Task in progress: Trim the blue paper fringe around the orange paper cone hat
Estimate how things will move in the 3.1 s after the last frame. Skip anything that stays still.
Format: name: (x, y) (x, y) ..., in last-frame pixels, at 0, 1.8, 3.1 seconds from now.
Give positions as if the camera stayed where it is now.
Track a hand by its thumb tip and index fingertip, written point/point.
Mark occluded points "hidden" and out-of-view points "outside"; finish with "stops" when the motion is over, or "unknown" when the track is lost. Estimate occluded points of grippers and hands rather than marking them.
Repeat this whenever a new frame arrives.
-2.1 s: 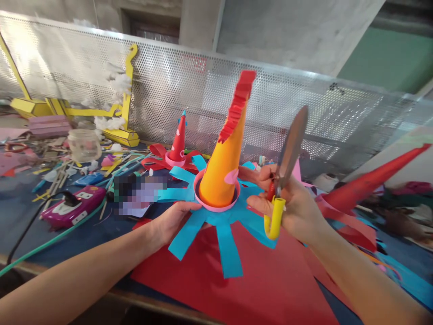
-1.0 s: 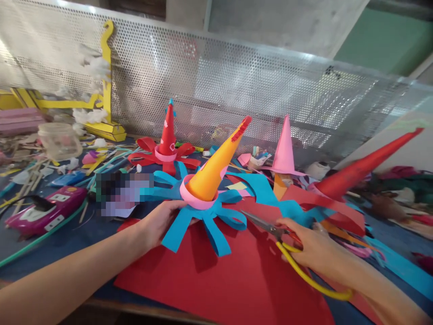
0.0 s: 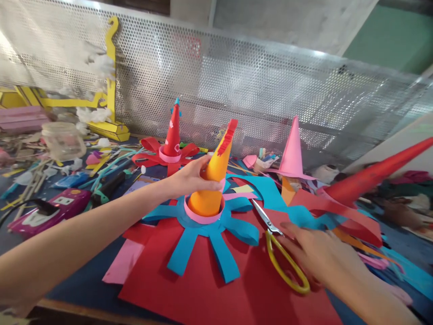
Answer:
orange paper cone hat with blue fringe: (207, 196) (236, 193) (220, 193)
left hand: (228, 188)/(226, 169) (178, 162)/(177, 159) (192, 186)/(191, 178)
right hand: (282, 232)/(279, 229) (238, 201)/(226, 173) (221, 191)/(218, 170)

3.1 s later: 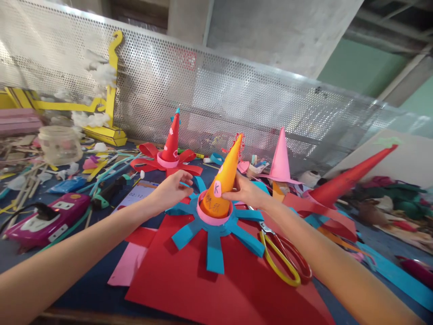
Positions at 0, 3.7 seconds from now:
orange paper cone hat with blue fringe: (219, 197) (228, 211)
left hand: (193, 189)/(192, 182) (219, 230)/(223, 222)

